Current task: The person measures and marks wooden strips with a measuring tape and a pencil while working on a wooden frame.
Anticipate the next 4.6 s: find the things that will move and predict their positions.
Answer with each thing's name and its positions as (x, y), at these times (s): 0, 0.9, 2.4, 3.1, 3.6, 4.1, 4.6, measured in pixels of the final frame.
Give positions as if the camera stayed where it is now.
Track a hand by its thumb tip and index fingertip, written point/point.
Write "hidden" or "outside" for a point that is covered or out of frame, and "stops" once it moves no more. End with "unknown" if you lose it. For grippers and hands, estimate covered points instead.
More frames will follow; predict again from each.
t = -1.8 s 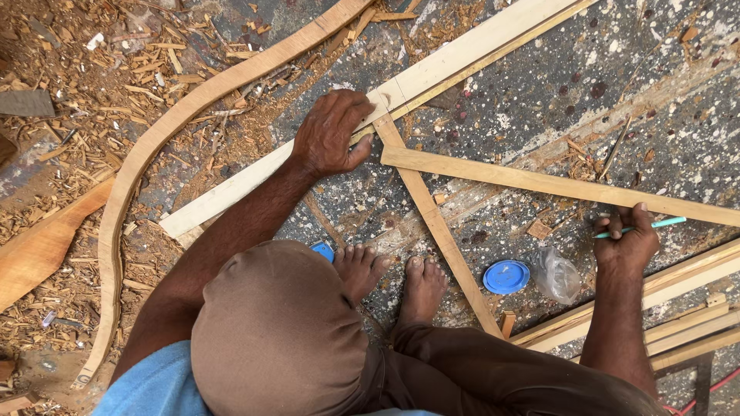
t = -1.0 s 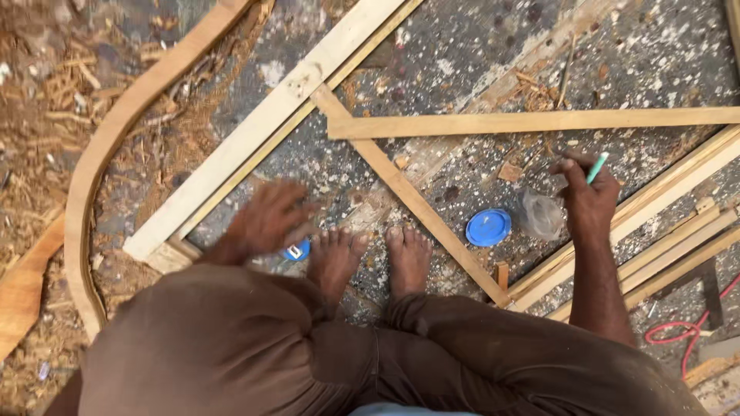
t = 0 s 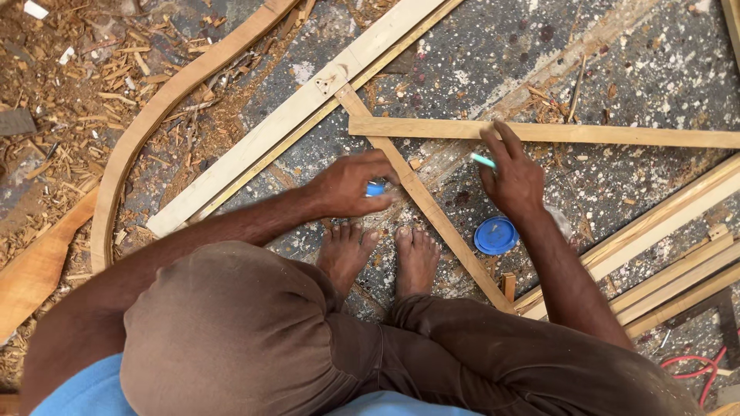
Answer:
blue tape measure: (375, 188) (371, 167) (365, 234) (366, 233) (360, 228) (335, 132) (311, 131)
mint green pencil: (484, 161) (509, 138) (419, 156) (420, 151) (421, 149) (372, 68) (407, 5)
long thin wooden strip: (543, 133) (578, 141) (539, 152) (530, 147) (526, 145) (487, 135) (487, 135)
left hand: (388, 201)/(389, 185) (383, 175)/(389, 140) (358, 210)/(357, 214) (360, 210)/(358, 213) (354, 203)/(353, 204) (329, 95)/(330, 95) (309, 102)/(302, 104)
right hand: (483, 167)/(488, 135) (505, 149)/(496, 109) (420, 164)/(411, 140) (423, 161)/(411, 137) (425, 160)/(413, 136) (376, 70)/(367, 45) (399, 6)/(400, 7)

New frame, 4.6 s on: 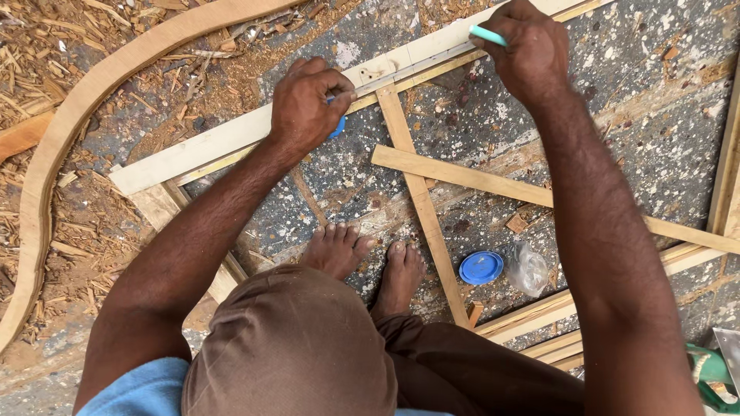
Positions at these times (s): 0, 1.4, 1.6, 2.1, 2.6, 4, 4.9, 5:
blue tape measure: (338, 126) (346, 135) (344, 135) (411, 70) (409, 68) (414, 66) stops
mint green pencil: (489, 36) (463, 47) (461, 47) (529, 47) (448, 66) (450, 84) stops
right hand: (481, 33)/(480, 34) (452, 49)/(458, 42) (452, 47)/(459, 40) (522, 17)/(489, 31) (433, 62)/(429, 46) (426, 78)/(420, 71) stops

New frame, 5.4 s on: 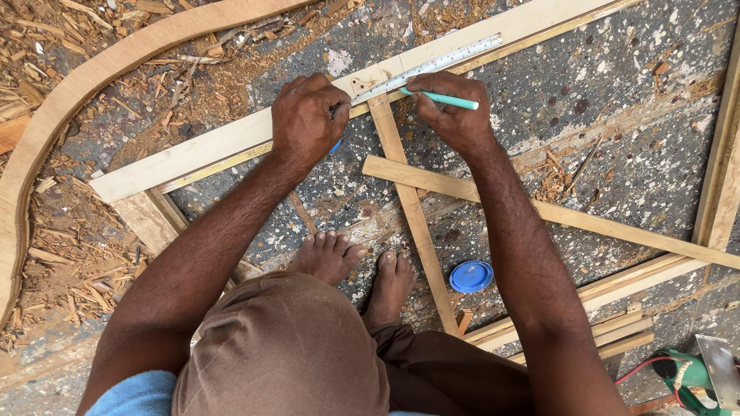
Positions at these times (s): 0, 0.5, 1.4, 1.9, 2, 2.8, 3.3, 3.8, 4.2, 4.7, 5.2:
blue tape measure: (405, 76) (400, 79) (355, 171) (371, 184) (385, 190) (374, 97) (373, 96) (380, 92) (381, 97) (379, 97) (383, 105)
mint green pencil: (441, 98) (442, 94) (462, 108) (471, 206) (490, 202) (404, 150) (406, 150) (407, 149) (404, 151) (405, 150) (430, 150)
long thin wooden strip: (549, 213) (549, 213) (549, 213) (593, 240) (603, 240) (619, 200) stops
left hand: (344, 107)/(341, 109) (342, 108)/(339, 108) (358, 138)/(354, 136) (371, 154)/(368, 156) (381, 160)/(378, 162) (388, 152)/(389, 158) (391, 152)/(389, 163) (400, 154)/(392, 173) (397, 153)/(392, 172) (393, 159)/(394, 167) (401, 156)/(397, 171)
right hand: (417, 95)/(409, 86) (428, 84)/(420, 71) (442, 97)/(447, 77) (456, 212)/(458, 185) (470, 209)/(476, 179) (394, 146)/(388, 128) (395, 144)/(389, 126) (396, 144)/(393, 124) (397, 146)/(392, 126) (397, 144)/(391, 128) (415, 135)/(414, 122)

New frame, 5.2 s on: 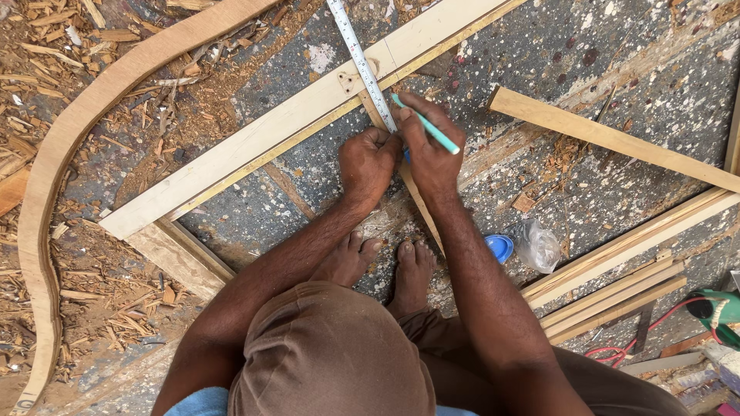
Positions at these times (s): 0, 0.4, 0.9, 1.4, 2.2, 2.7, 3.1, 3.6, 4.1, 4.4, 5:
blue tape measure: (371, 84) (369, 75) stops
mint green pencil: (427, 125) (414, 124) stops

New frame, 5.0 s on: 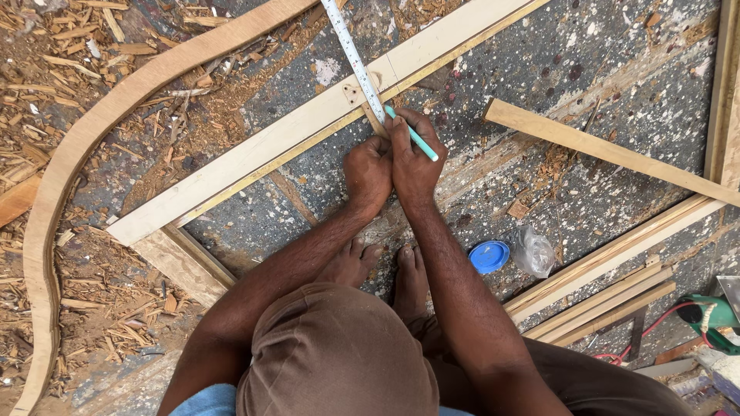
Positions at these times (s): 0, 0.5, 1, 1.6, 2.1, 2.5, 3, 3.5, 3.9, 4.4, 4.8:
blue tape measure: (367, 84) (366, 82) (366, 83) (365, 83) (388, 172) (373, 179) (374, 179) (374, 177) (360, 177) (337, 188) (318, 197)
mint green pencil: (412, 133) (412, 132) (411, 133) (410, 134) (421, 133) (411, 135) (409, 136) (409, 133) (442, 113) (632, 150) (583, 126)
left hand: (393, 145)/(395, 155) (393, 146)/(394, 154) (393, 146)/(394, 156) (394, 146)/(394, 155) (370, 158)/(366, 171) (357, 167)/(346, 176) (358, 166)/(348, 176) (358, 166)/(347, 178) (345, 160)/(352, 160) (344, 179)/(340, 166) (360, 175)/(356, 153)
right hand: (399, 122)/(396, 112) (396, 122)/(395, 112) (397, 123)/(394, 113) (395, 122)/(395, 112) (405, 122)/(403, 113) (397, 125)/(396, 115) (395, 127)/(393, 115) (397, 124)/(395, 111) (424, 98)/(417, 87) (600, 161)/(613, 132) (566, 132)/(575, 112)

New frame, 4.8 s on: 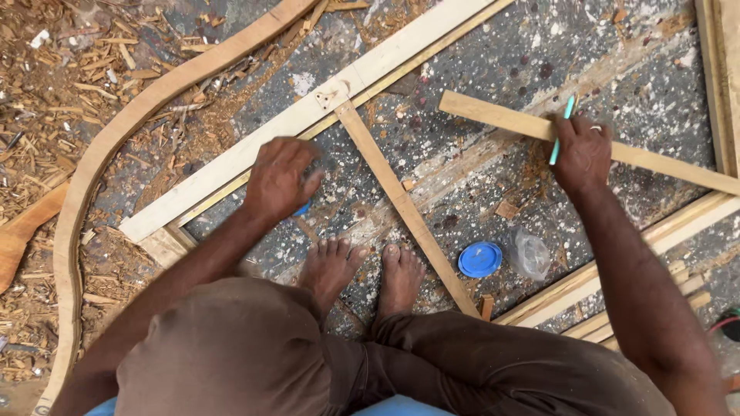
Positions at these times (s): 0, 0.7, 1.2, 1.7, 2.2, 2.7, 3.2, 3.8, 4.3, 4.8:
mint green pencil: (562, 131) (500, 135) (503, 135) (530, 140) (528, 138) (526, 138) (528, 140) (528, 145) (526, 144) (530, 149)
long thin wooden strip: (601, 147) (523, 124) (505, 94) (490, 106) (472, 125) (484, 130) (492, 116) (501, 97) (500, 97) (494, 99)
left hand: (319, 173)/(315, 153) (353, 110)/(354, 78) (349, 106)/(352, 75) (348, 104)/(351, 77) (343, 109)/(345, 79) stops
right hand: (544, 138)/(553, 118) (478, 148)/(486, 114) (483, 148)/(491, 115) (515, 146)/(521, 124) (513, 147)/(514, 131) (507, 147)/(512, 130) (508, 147)/(512, 132) (507, 155)/(510, 132) (504, 154)/(508, 131) (508, 162)/(517, 132)

